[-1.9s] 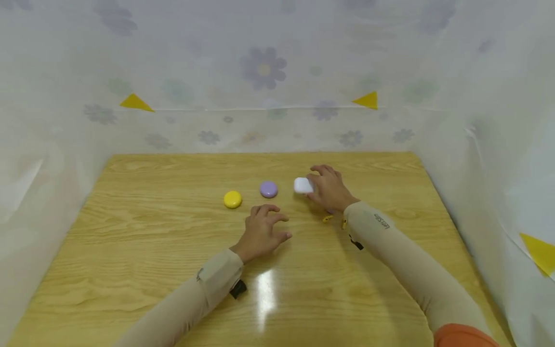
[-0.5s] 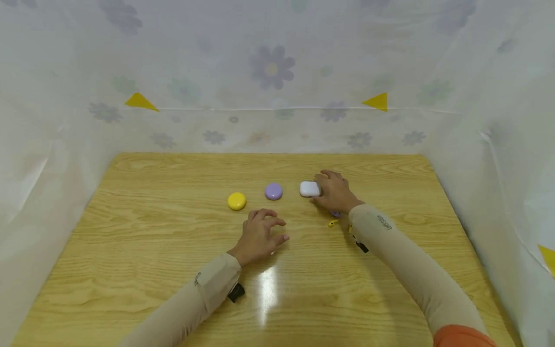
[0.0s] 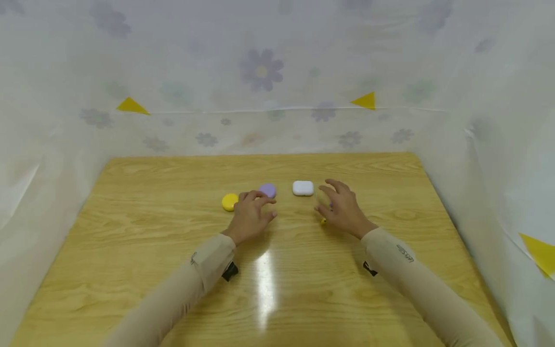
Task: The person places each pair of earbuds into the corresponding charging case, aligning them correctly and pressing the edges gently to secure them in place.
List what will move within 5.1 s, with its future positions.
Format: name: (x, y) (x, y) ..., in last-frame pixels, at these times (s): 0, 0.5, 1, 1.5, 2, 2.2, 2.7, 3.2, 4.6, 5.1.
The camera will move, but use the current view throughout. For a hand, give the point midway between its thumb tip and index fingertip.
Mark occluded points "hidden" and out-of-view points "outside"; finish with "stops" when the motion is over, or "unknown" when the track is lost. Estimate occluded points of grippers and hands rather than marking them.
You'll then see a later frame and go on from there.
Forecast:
round purple earbud case: (268, 191) (268, 191) (268, 191) (269, 192) (268, 193) (266, 194) (268, 195) (276, 204) (288, 222) (289, 221)
left hand: (279, 209) (268, 188) (268, 185) (270, 187) (267, 191) (265, 195) (269, 196) (277, 208) (289, 227) (290, 227)
right hand: (320, 198) (328, 223) (332, 234) (330, 235) (330, 236) (328, 236) (330, 230) (317, 222) (293, 221) (296, 221)

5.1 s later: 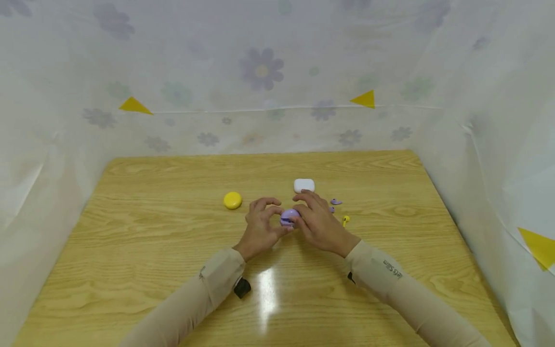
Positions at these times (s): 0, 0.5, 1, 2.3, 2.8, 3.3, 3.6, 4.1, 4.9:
purple earbud: (331, 210) (331, 210) (331, 210) (331, 210) (328, 208) (328, 208) (327, 206) (324, 202) (300, 216)
right hand: (297, 217) (297, 214) (300, 209) (334, 208) (333, 209) (332, 210) (333, 208) (330, 201) (312, 206)

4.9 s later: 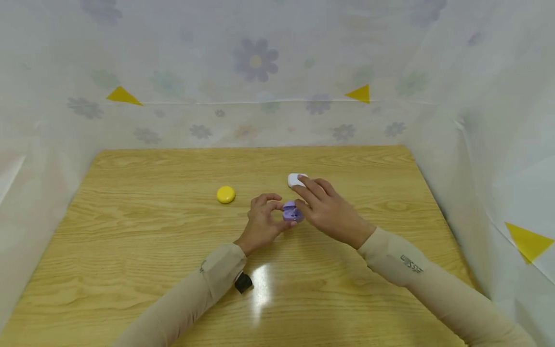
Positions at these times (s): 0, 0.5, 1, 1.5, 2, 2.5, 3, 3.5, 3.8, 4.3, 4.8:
right hand: (306, 202) (300, 207) (293, 212) (292, 210) (289, 211) (290, 212) (287, 212) (290, 214) (289, 214) (301, 196) (332, 175)

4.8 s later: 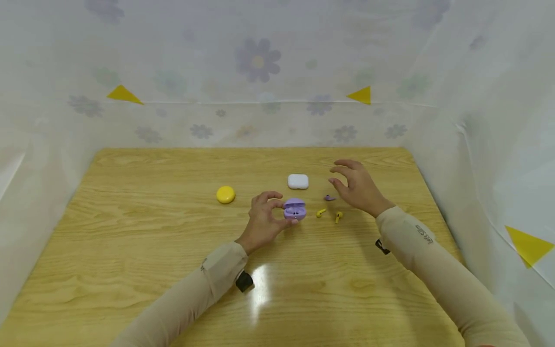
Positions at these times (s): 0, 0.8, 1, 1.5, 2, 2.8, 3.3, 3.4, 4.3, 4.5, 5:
purple earbud: (329, 198) (327, 198) (327, 198) (328, 194) (322, 188) (307, 192) (303, 195) (303, 195) (302, 200) stops
right hand: (332, 176) (327, 199) (328, 201) (329, 196) (323, 190) (309, 194) (305, 196) (304, 197) (304, 200) stops

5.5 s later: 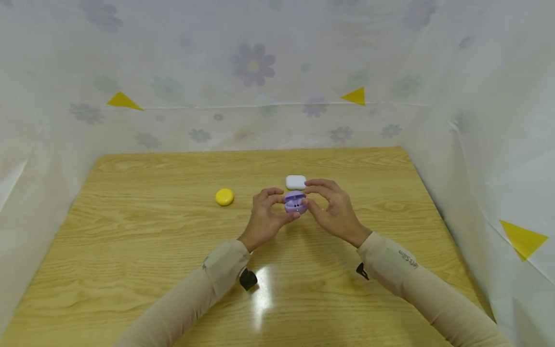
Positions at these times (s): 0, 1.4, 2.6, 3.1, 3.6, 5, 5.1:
round purple earbud case: (296, 202) (313, 195) (328, 187) stops
round yellow earbud case: (224, 197) (224, 197) (224, 197) (225, 196) (225, 196) (257, 203) (260, 206)
left hand: (297, 211) (278, 201) (231, 198) (230, 197) (229, 196) (261, 206) (264, 208)
right hand: (306, 197) (314, 196) (329, 188) (329, 188) (334, 184) (297, 199) (294, 201)

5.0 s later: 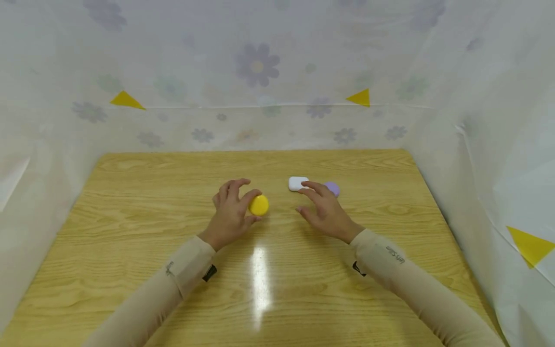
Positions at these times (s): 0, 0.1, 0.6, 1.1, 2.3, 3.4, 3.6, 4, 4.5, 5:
round yellow earbud case: (259, 204) (263, 207) (277, 215) (281, 218) (283, 214) (289, 212) stops
left hand: (263, 208) (267, 210) (279, 217) (285, 219) (282, 221) (285, 221) stops
right hand: (300, 200) (297, 202) (286, 213) (286, 217) (290, 215) (341, 208) (344, 215) (343, 218) (343, 220) (336, 211)

